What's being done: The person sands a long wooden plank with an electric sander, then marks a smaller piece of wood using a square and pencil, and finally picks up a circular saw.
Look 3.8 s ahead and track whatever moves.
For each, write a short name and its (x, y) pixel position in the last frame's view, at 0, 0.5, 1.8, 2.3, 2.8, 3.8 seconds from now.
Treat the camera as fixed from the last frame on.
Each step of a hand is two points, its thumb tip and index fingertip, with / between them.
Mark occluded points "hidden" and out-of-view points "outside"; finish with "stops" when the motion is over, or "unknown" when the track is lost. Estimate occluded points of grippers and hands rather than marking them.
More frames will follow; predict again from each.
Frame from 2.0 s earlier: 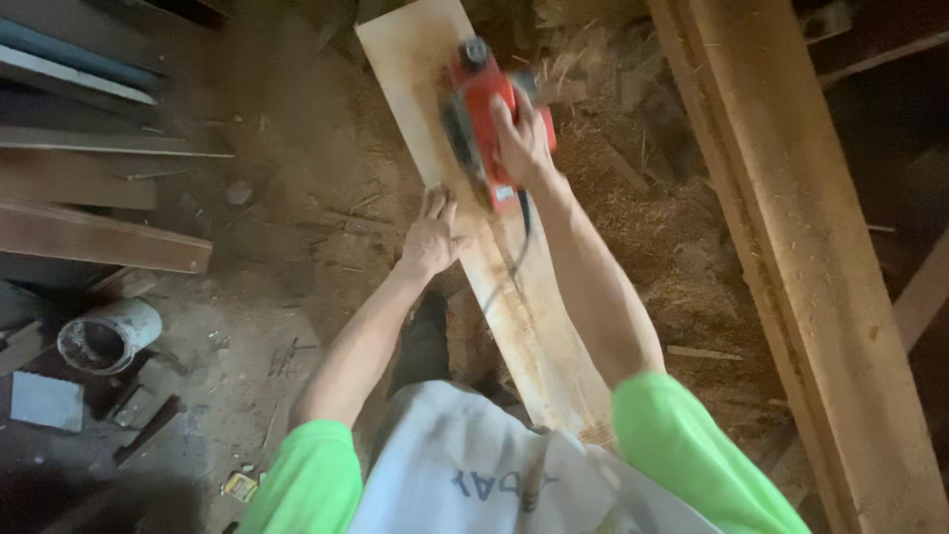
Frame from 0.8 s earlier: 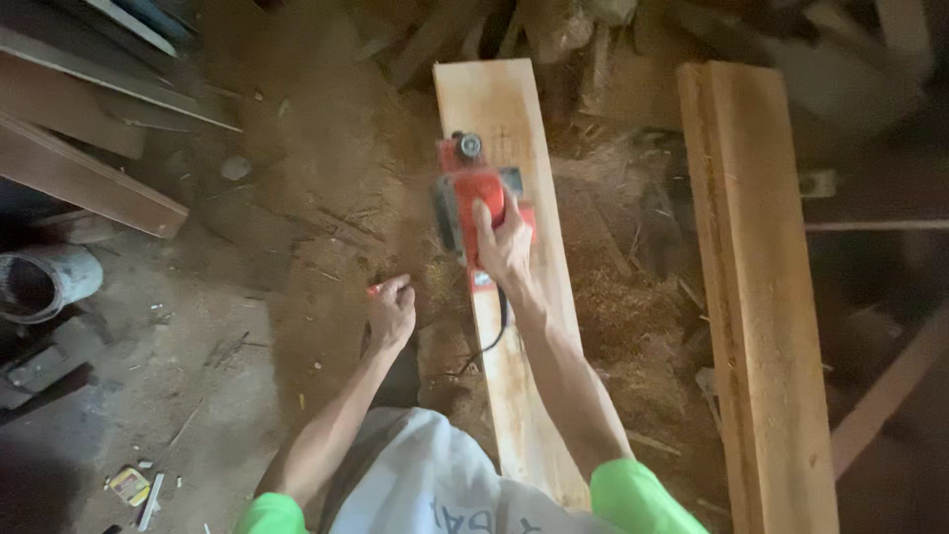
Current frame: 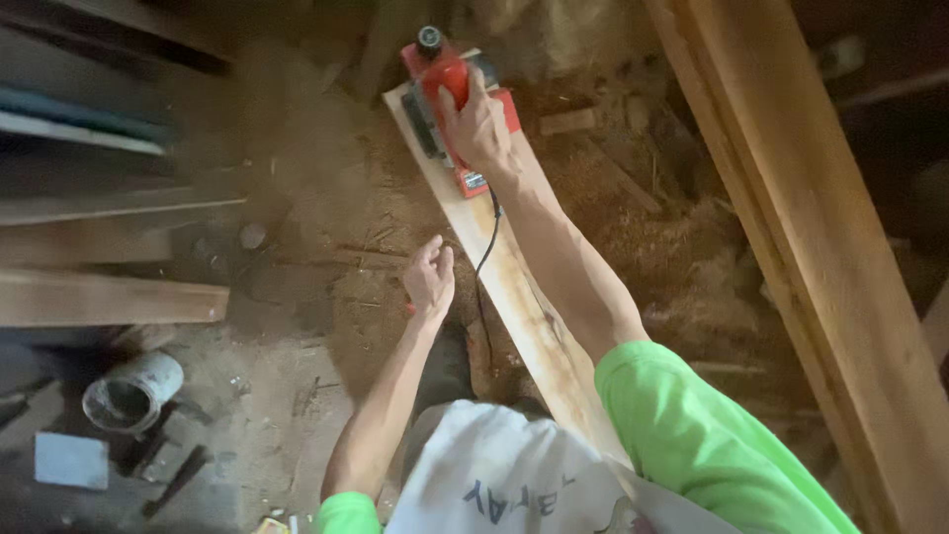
red electric planer with black cord: (451, 110) (543, 212) (463, 92) (482, 220) (429, 168) (668, 394)
left hand: (448, 250)/(439, 239) (503, 290)/(478, 258) (486, 297)/(488, 261) (456, 283)/(452, 268) (454, 290)/(448, 281) (541, 354)/(529, 312)
right hand: (444, 91)/(467, 61) (536, 212)/(556, 181) (455, 66)/(467, 53) (494, 221)/(495, 199) (434, 167)/(445, 136) (657, 417)/(678, 379)

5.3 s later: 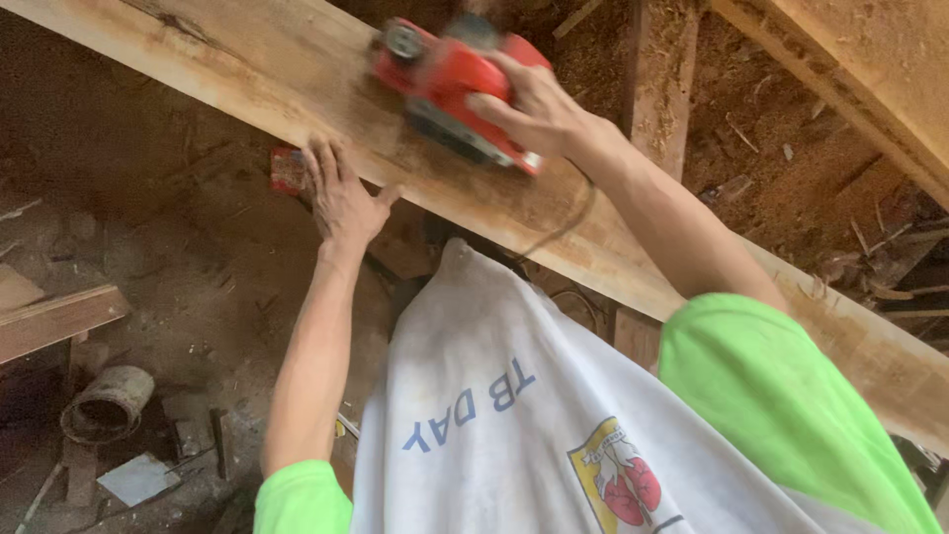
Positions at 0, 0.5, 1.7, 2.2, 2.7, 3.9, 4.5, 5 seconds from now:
red electric planer with black cord: (460, 95) (602, 192) (491, 259) (608, 421) (669, 514) (894, 506) (934, 434) (943, 412)
left hand: (400, 187)/(331, 136) (404, 187)/(331, 136) (339, 255)/(331, 235) (465, 277)/(472, 259) (547, 340)/(558, 321) (752, 338)/(749, 296) (762, 332)/(720, 314) (785, 354)/(743, 336)
right hand: (475, 105)/(470, 54) (628, 221)/(622, 187) (478, 256)/(472, 270) (645, 423)/(618, 415) (716, 507)/(692, 499) (890, 514)/(879, 503) (932, 455)/(925, 440) (947, 416)/outside

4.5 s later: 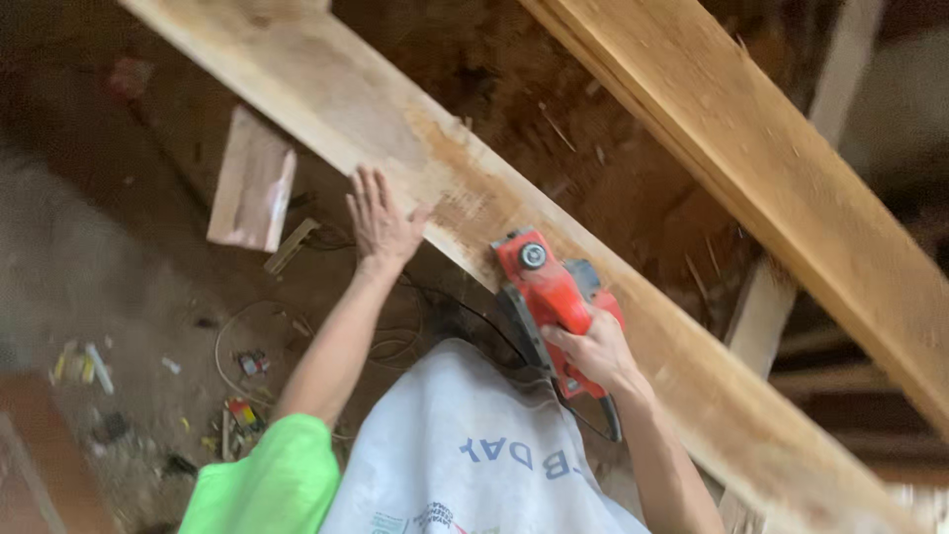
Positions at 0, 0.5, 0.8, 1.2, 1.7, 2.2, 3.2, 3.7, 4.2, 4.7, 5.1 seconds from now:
red electric planer with black cord: (555, 309) (571, 288) (490, 198) (397, 119) (514, 296) (373, 166) (706, 337) (600, 233) (543, 187) (736, 360) (723, 326)
left hand: (429, 203)/(378, 166) (462, 244)/(407, 203) (466, 248)/(411, 204) (456, 241)/(413, 202) (416, 297)/(405, 284) (411, 311)/(397, 300) (513, 243)/(477, 219) (504, 246)/(476, 223) (502, 249)/(476, 226) (535, 268)/(502, 246) (508, 259)/(479, 238)
right hand: (547, 333)/(552, 322) (572, 291)/(584, 293) (487, 192)/(497, 188) (382, 105)/(390, 83) (531, 307)/(519, 281) (366, 161)/(366, 123) (722, 374)/(725, 334) (607, 248)/(602, 211) (540, 176)/(529, 154) (760, 393)/(747, 352) (722, 362)/(705, 329)

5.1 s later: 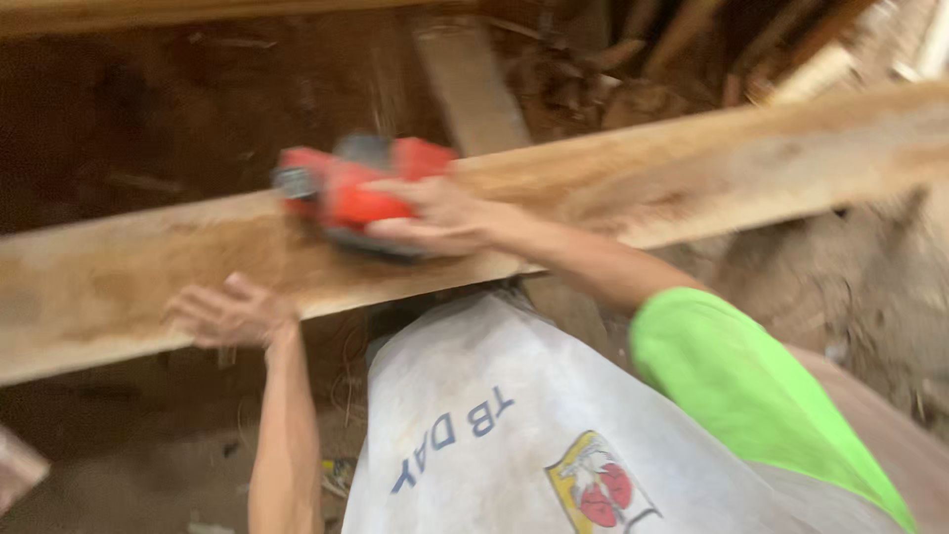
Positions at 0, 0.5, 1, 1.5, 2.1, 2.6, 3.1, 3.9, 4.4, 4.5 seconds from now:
red electric planer with black cord: (360, 193) (330, 242) (511, 368) (644, 308) (468, 289) (260, 305) (432, 274) (481, 187) (539, 172) (613, 173)
left hand: (227, 277)/(184, 289) (218, 276)/(176, 280) (256, 274)/(203, 277) (438, 269)/(376, 269) (453, 318)/(430, 309) (483, 315)/(476, 300) (445, 322)/(419, 320) (493, 253)/(409, 273) stops
right hand: (382, 235)/(363, 204) (306, 269)/(290, 213) (511, 361)/(487, 351) (659, 304)/(640, 308) (455, 271)/(461, 277) (195, 300)/(211, 309) (414, 270)/(401, 273) (466, 192)/(472, 192) (527, 175)/(521, 171) (614, 169)/(620, 173)

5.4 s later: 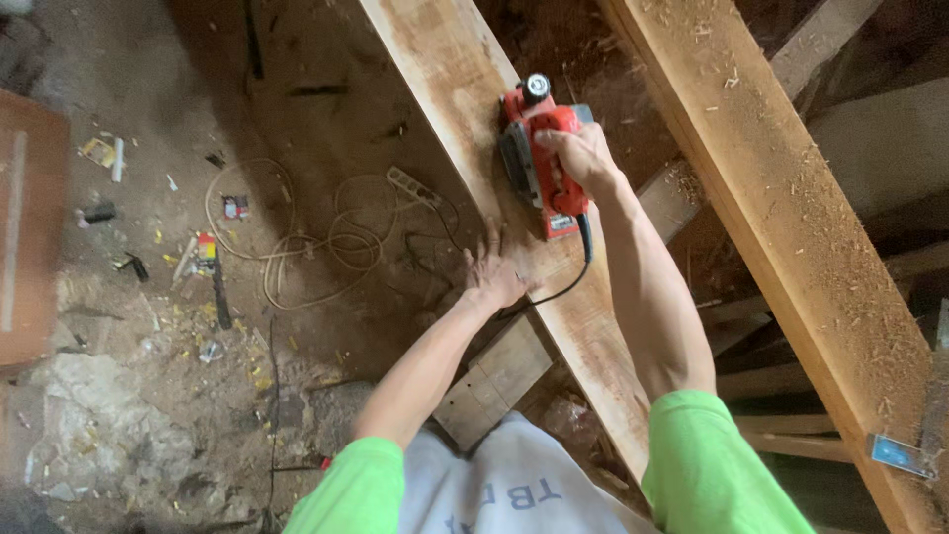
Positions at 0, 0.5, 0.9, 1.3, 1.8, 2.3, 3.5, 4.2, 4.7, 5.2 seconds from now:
red electric planer with black cord: (546, 156) (582, 291) (615, 371) (635, 444) (606, 384) (435, 294) (263, 95) (221, 105) (212, 105) (227, 108)
white power strip with cable: (414, 187) (414, 187) (414, 187) (414, 187) (414, 187) (361, 305) (232, 323) (231, 312) stops
left hand: (540, 282)/(502, 220) (511, 288)/(511, 261) (510, 350)/(506, 357) (425, 368)/(419, 370) (337, 357)/(339, 363) outside (148, 273)/(177, 275) (61, 140)/(93, 156) (99, 77)/(118, 84) (198, 128)/(213, 135)
right hand: (543, 139)/(545, 148) (593, 322)/(598, 317) (672, 421)/(717, 404) (675, 498)/(671, 492) (601, 413)/(607, 403) (366, 290)/(374, 285) (150, 21)/(156, 28) (138, 46)/(147, 46) (140, 68)/(146, 69) (169, 82)/(171, 84)

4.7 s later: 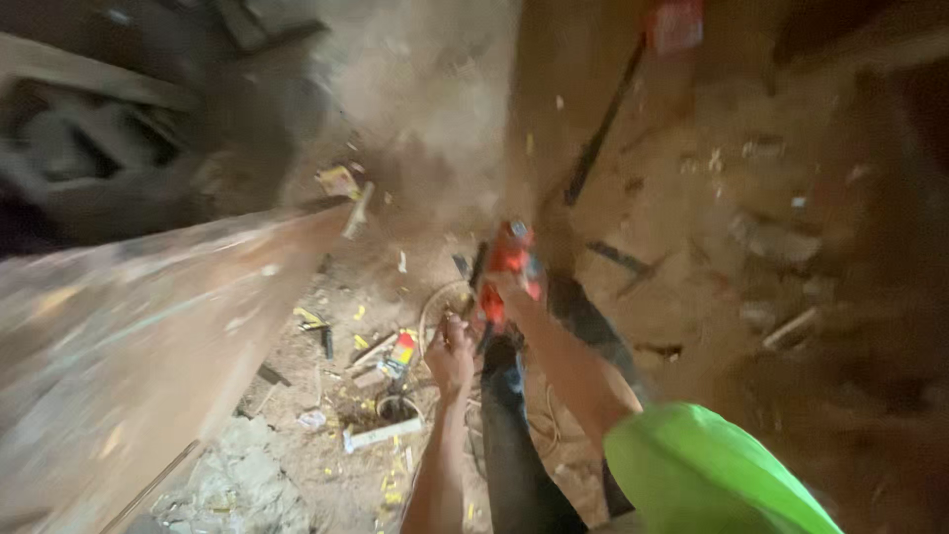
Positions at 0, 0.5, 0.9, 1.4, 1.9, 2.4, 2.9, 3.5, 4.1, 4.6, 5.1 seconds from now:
red electric planer with black cord: (507, 273) (501, 233) (487, 255) stops
left hand: (455, 323)/(465, 323) (498, 349)/(505, 359) (486, 326)/(486, 333) (470, 308)/(464, 311) (434, 302)/(435, 306) (354, 77)/(354, 81) outside outside outside outside outside
right hand: (489, 276)/(491, 275) (483, 237)/(484, 239) (506, 269)/(507, 273) (681, 225)/(678, 235) (723, 196)/(725, 208) outside outside outside outside outside outside

